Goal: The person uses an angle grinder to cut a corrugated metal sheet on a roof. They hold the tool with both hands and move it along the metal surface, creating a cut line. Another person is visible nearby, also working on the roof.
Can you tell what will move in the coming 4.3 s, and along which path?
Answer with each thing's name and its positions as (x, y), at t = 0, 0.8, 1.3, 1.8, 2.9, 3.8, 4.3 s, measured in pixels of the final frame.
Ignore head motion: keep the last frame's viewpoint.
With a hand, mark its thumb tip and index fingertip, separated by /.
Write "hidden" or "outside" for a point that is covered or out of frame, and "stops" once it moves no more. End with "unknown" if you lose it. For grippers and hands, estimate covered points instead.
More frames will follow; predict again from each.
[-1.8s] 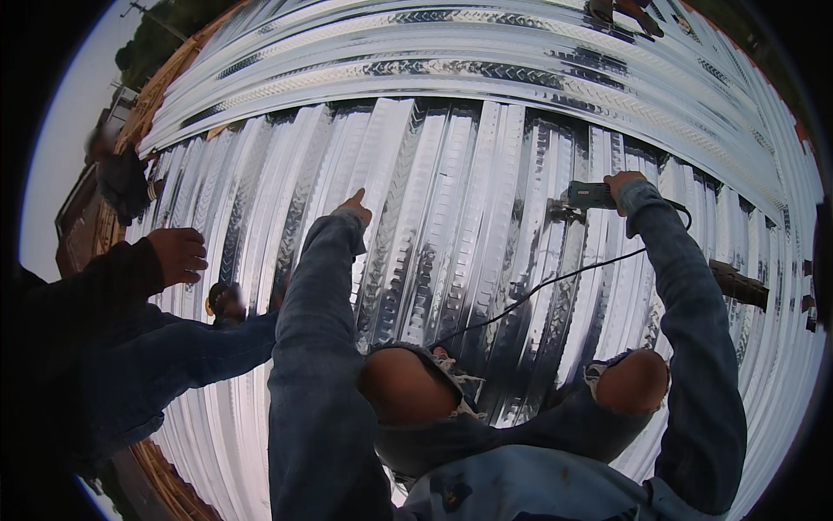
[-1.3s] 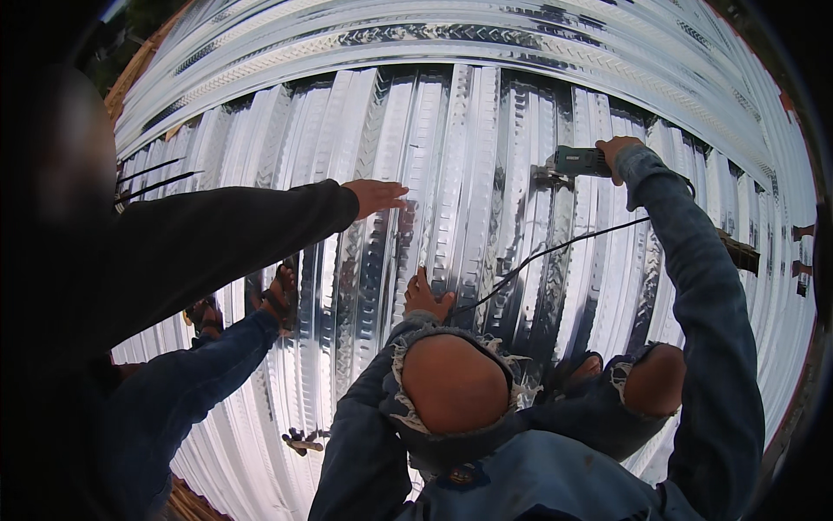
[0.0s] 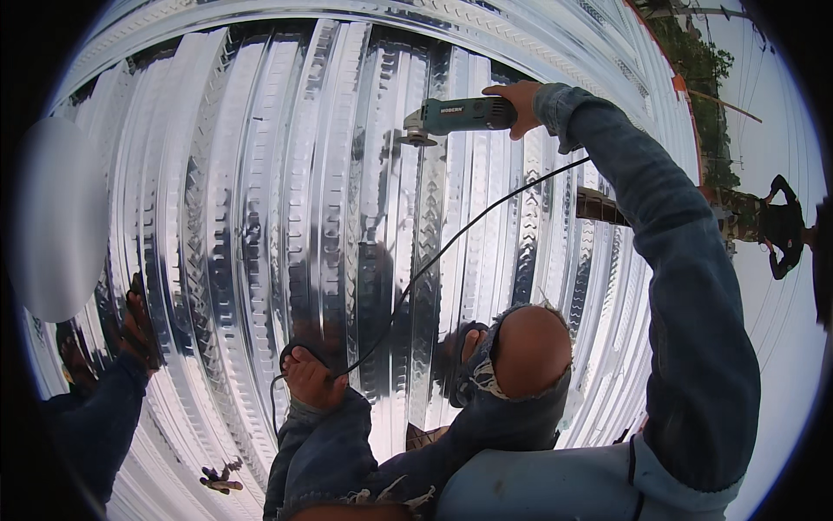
teal angle grinder: (459, 116) (480, 113) (479, 114) (479, 115) (468, 114) stops
black power cord: (436, 255) (447, 266) (439, 264) (431, 268) (413, 270) (401, 279) (401, 276)
right hand: (519, 136)/(484, 95) (541, 122)/(502, 93) (540, 123)/(503, 96) (539, 124)/(504, 97) (522, 121)/(488, 94) stops

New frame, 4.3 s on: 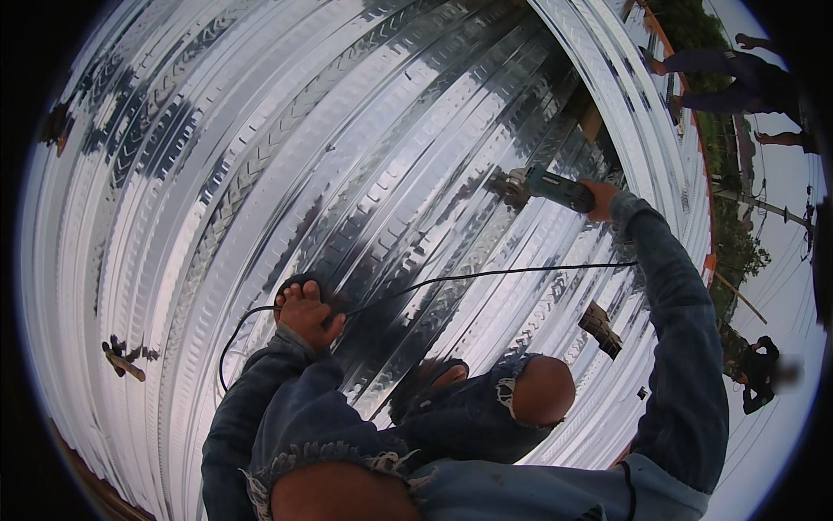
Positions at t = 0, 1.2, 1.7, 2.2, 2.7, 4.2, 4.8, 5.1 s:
teal angle grinder: (556, 189) (554, 170) (569, 209) (614, 231) (621, 244) (521, 212) (534, 228) (534, 227)
black power cord: (449, 277) (452, 279) (484, 339) (487, 335) (470, 357) (467, 300) (468, 311) (467, 311)
left hand: (340, 320)/(321, 321) (339, 319)/(321, 318) (250, 334)/(235, 341) (279, 344)/(255, 342) (296, 353)/(273, 353) (291, 350)/(284, 347) (290, 347)/(276, 346) (287, 347)/(274, 346)
right hand: (591, 217)/(578, 181) (591, 210)/(580, 170) (602, 253)/(594, 213) (616, 261)/(617, 225) (642, 284)/(645, 253) (550, 253)/(543, 219) (557, 264)/(552, 232) (558, 264)/(552, 232)

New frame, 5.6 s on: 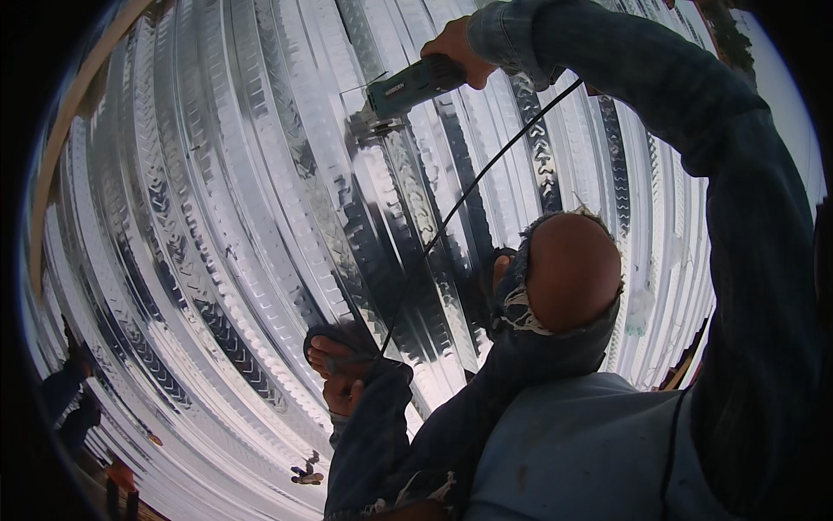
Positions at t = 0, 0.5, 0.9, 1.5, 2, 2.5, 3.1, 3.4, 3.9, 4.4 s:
teal angle grinder: (411, 87) (410, 87) (410, 87) (415, 89) (416, 89) (422, 84) (434, 75) (424, 83) stops
black power cord: (459, 202) (451, 216) (457, 208) (460, 211) (442, 221) (439, 220) (437, 232) (433, 238) (427, 233) (428, 232)
left hand: (358, 381)/(354, 385) (362, 379)/(356, 387) (362, 378)/(357, 382) (367, 379)/(360, 382) (369, 376)/(369, 370) (374, 375)/(372, 371) (376, 372)/(371, 366) stops
right hand: (479, 83)/(429, 63) (483, 81)/(431, 63) (480, 84)/(428, 64) (490, 79)/(438, 62) (490, 78)/(439, 60) (493, 74)/(441, 52) (505, 67)/(447, 44) (491, 74)/(438, 51) stops

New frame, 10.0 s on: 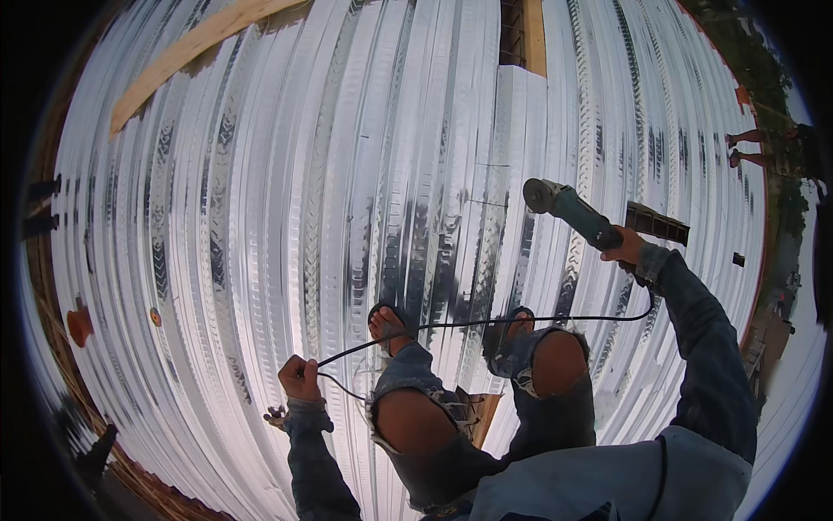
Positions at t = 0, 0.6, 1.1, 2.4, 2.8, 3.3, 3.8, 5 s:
teal angle grinder: (579, 215) (662, 405) outside outside (489, 481) (642, 339) (634, 44) (402, 169)
black power cord: (482, 322) (449, 439) hidden (504, 331) (504, 331) (504, 331) (570, 360) (513, 375)
left hand: (313, 362)/(309, 377) outside/(566, 416) outside/(212, 467) outside/(476, 486) (490, 465)/(463, 457) (643, 350)/(613, 325) (543, 408)/(525, 412) (567, 360)/(557, 373)
right hand: (603, 259)/(603, 239) outside/(625, 479) outside outside/(575, 480) (582, 497)/(583, 444) (685, 383)/(633, 361) (642, 89)/(634, 46) (431, 185)/(401, 150)

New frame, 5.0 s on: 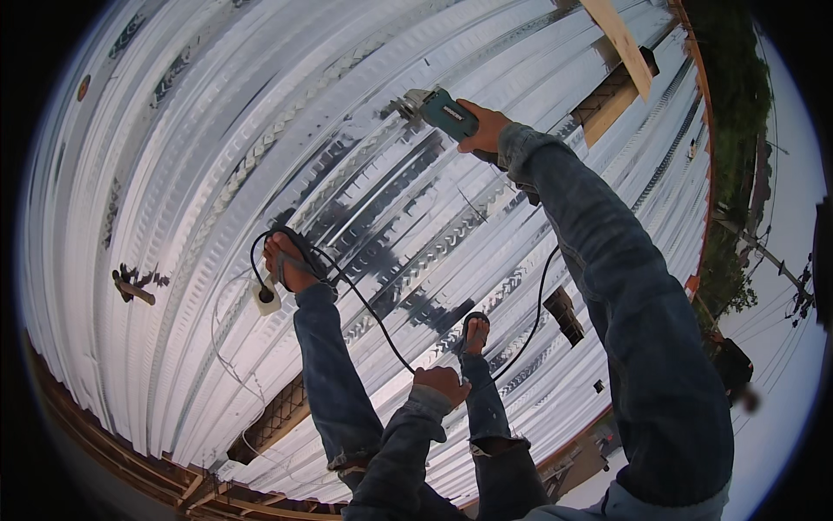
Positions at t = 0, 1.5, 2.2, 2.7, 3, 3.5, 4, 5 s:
teal angle grinder: (446, 115) (458, 127) (467, 135) (472, 143) (472, 143) (470, 144) (480, 153) (503, 193)
right hand: (460, 149)/(458, 100) (473, 160)/(472, 110) (480, 168)/(478, 118) (485, 177)/(483, 128) (487, 178)/(484, 129) (485, 178)/(482, 128) (493, 187)/(490, 136) (514, 222)/(513, 175)

